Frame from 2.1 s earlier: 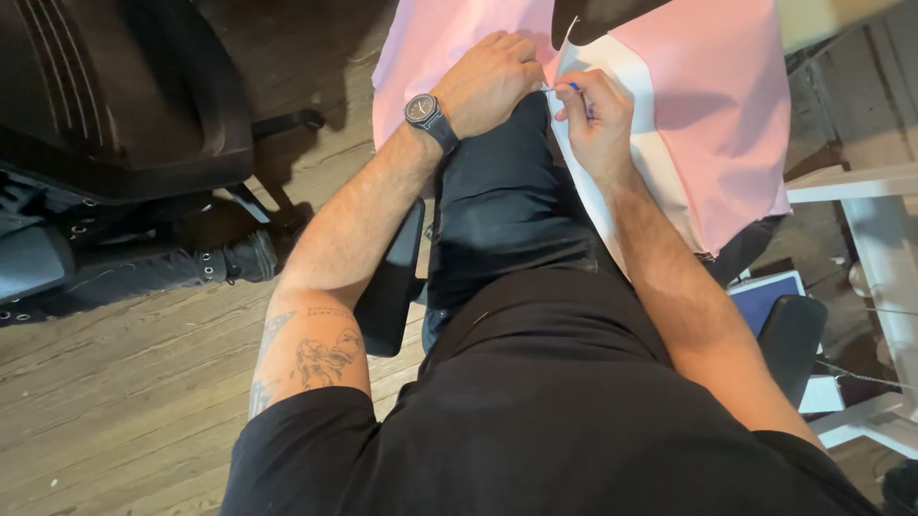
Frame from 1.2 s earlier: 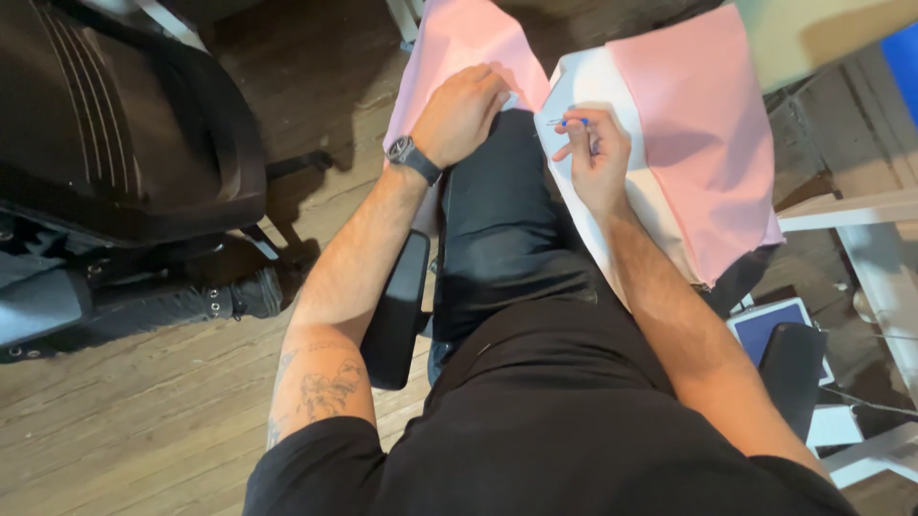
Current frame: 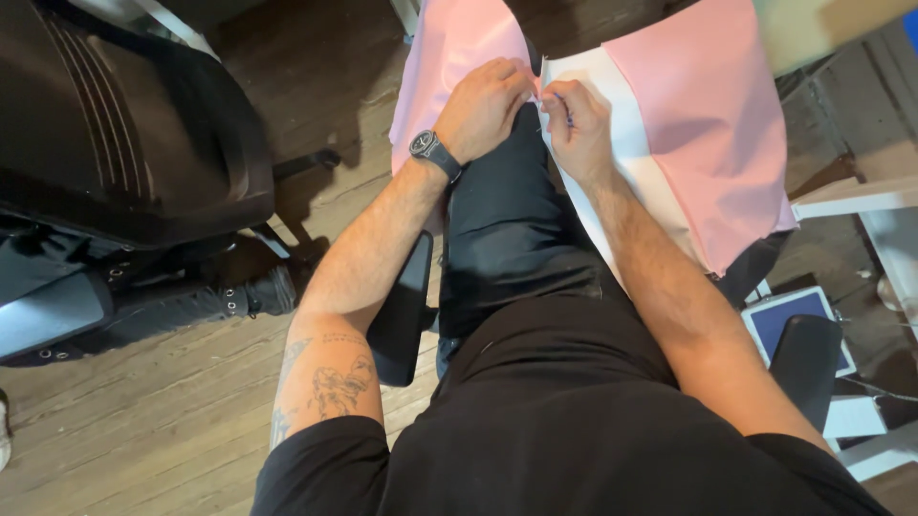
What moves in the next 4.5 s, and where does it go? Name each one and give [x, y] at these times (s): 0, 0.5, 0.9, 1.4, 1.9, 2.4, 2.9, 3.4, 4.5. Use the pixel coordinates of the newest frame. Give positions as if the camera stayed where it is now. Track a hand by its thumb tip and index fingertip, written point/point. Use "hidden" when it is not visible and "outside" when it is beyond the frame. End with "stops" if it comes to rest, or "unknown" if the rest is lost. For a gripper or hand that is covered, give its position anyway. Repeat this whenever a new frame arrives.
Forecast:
plain pink fabric piece: [449, 52] [447, 52] [444, 48] [440, 63] [434, 73] [450, 61] [488, 60] [488, 57] [493, 52]
pink, white and black fabric panel with logos: [686, 140] [683, 140] [685, 137] [680, 137] [680, 132] [716, 114] [758, 109] [756, 114] [753, 123]
blue seam ripper: [559, 97] [560, 97] [576, 93] [563, 96] [549, 96] [619, 56] [654, 91] [648, 93] [633, 103]
left hand: [525, 95]/[526, 97] [523, 94]/[523, 95] [518, 83]/[521, 77] [531, 84]/[515, 84] [529, 88]/[519, 87] [589, 109]/[585, 102] [607, 111]/[598, 111] [606, 114]/[601, 116] [601, 122]/[593, 120]
right hand: [547, 91]/[550, 96] [548, 91]/[549, 95] [568, 90]/[564, 89] [553, 94]/[553, 92] [542, 93]/[544, 91] [637, 43]/[606, 57] [663, 83]/[640, 92] [665, 79]/[634, 95] [655, 73]/[620, 107]

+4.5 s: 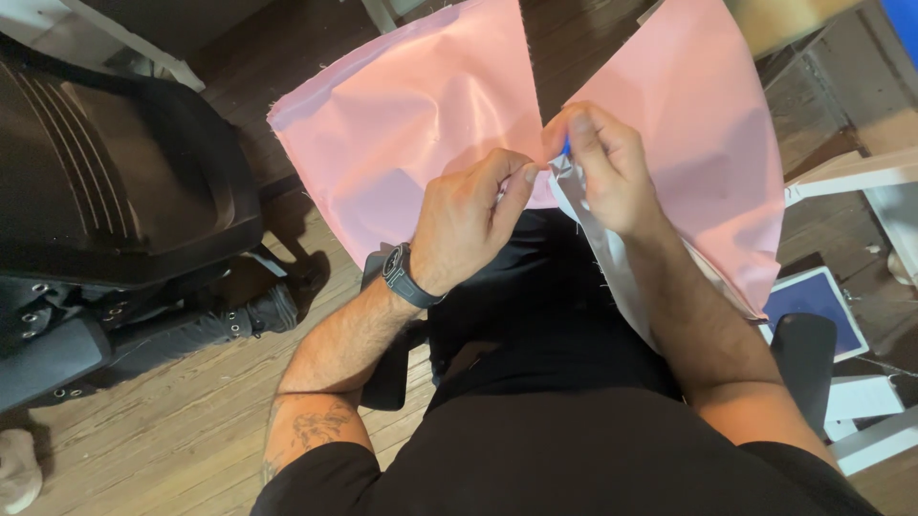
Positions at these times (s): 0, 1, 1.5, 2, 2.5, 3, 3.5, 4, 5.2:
pink, white and black fabric panel with logos: [691, 161] [692, 161] [689, 162] [687, 162] [680, 165] [677, 169] [687, 176] [695, 180] [701, 173]
blue seam ripper: [567, 146] [571, 142] [559, 148] [552, 150] [548, 152] [565, 156] [563, 162] stops
left hand: [530, 174]/[524, 171] [529, 173]/[522, 168] [533, 179]/[523, 172] [542, 189]/[523, 179] [524, 201]/[504, 197] [527, 196]/[501, 197] [535, 200]/[518, 202] [542, 195]/[520, 200] [555, 190]/[535, 194]
right hand: [581, 118]/[556, 149] [588, 115]/[564, 139] [569, 116]/[554, 147] [563, 116]/[549, 154] [556, 121]/[544, 154] [579, 134]/[565, 146] [571, 139]/[559, 156] [571, 139]/[558, 148] [561, 139]/[537, 142]

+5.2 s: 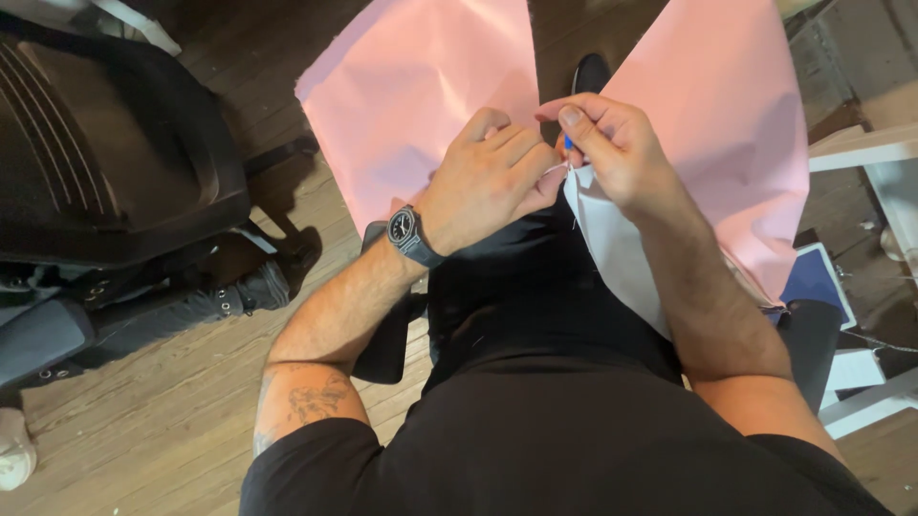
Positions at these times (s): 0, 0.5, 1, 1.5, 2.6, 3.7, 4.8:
blue seam ripper: [568, 143] [579, 135] [579, 136] [596, 130] [596, 142] hidden [597, 141]
left hand: [561, 166]/[540, 170] [559, 171]/[553, 167] [551, 167]/[544, 166] [559, 174]/[547, 167] [559, 173]/[558, 161] stops
right hand: [568, 114]/[542, 118] [587, 103]/[569, 125] [597, 105]/[576, 136] [616, 99]/[601, 120] [623, 118]/[601, 126] [603, 136]/[594, 136] [609, 127]/[595, 126]

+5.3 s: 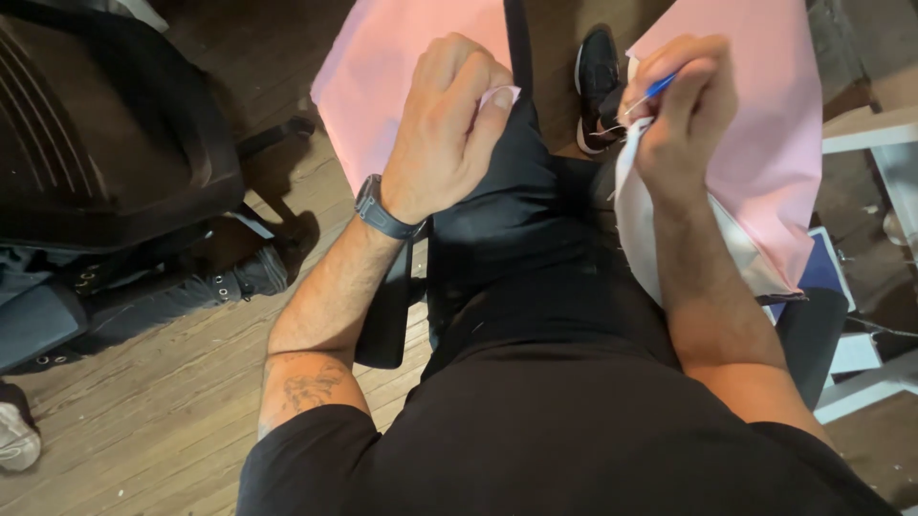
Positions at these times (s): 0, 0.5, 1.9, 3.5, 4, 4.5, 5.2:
pink, white and black fabric panel with logos: [749, 143] [728, 129] [644, 10] [508, 11] [485, 17] [445, 28] [445, 28]
blue seam ripper: [657, 87] [624, 46] outside hidden hidden hidden [562, 135]
left hand: [502, 95]/[499, 96] [590, 124]/[584, 107] unknown
right hand: [697, 65]/[655, 80] [680, 14]/[631, 38] outside outside unknown

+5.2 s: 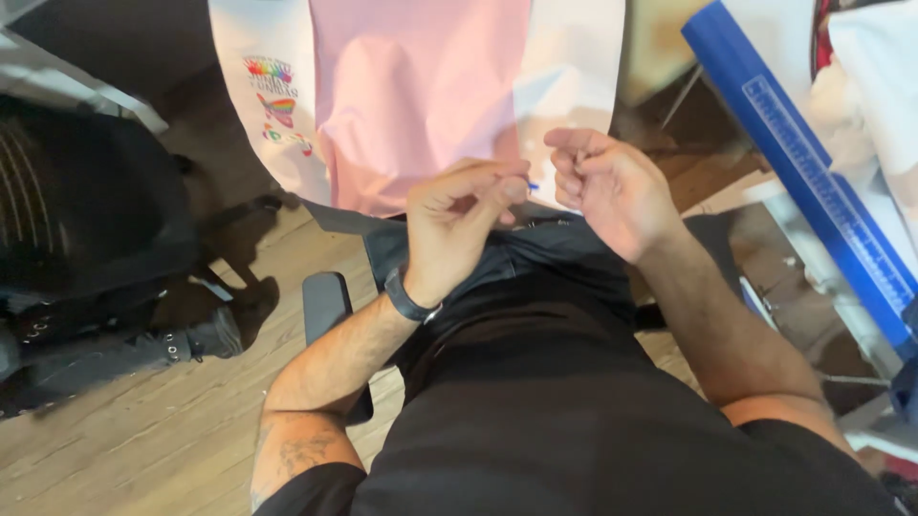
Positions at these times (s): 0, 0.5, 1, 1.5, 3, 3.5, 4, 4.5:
pink, white and black fabric panel with logos: [419, 100] [419, 100] [419, 100] [419, 100] [442, 111] [447, 106] [448, 96] [447, 98]
blue seam ripper: [528, 185] [540, 193] [545, 208] [627, 113] hidden hidden hidden hidden
left hand: [512, 183]/[519, 164] [521, 185]/[528, 171] [530, 205]/[532, 186] [553, 212]/[531, 147] [526, 210]/[529, 210] [479, 143]/[482, 146] [488, 207]/[483, 152] [494, 144]/[503, 165]
right hand: [591, 155]/[554, 146] [542, 202]/[546, 110] [532, 214]/[544, 117] [635, 154]/[635, 146] [635, 181]/[661, 133] [567, 193]/[561, 185] [568, 168]/[551, 148] [544, 182]/[532, 167]

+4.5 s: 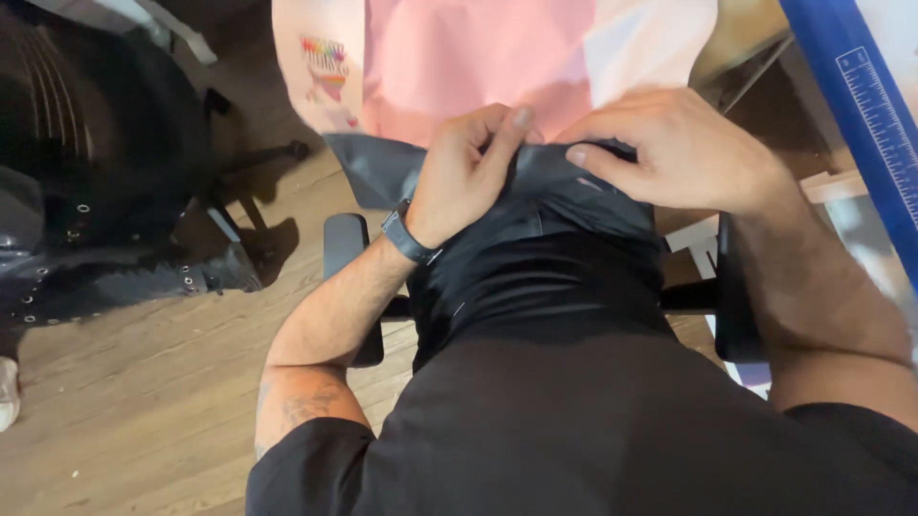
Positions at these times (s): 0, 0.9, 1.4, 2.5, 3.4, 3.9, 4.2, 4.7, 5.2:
pink, white and black fabric panel with logos: [480, 64] [462, 78] [474, 54] [472, 41] [463, 66] [452, 45] [478, 59] [437, 100] [441, 107]
left hand: [526, 119]/[533, 142] [475, 175]/[463, 147] [390, 73]/[397, 89] [307, 69]/[306, 70] [434, 47]/[447, 68] [486, 99]/[484, 102] [414, 128]/[415, 140] [275, 134]/[281, 152] [468, 200]/[439, 148]
right hand: [576, 163]/[564, 146] [601, 161]/[590, 135] [509, 160]/[511, 159] [648, 72]/[658, 50] [611, 100]/[606, 96] [606, 96]/[602, 65] [619, 102]/[617, 95] [650, 143]/[635, 127] [619, 131]/[607, 125]

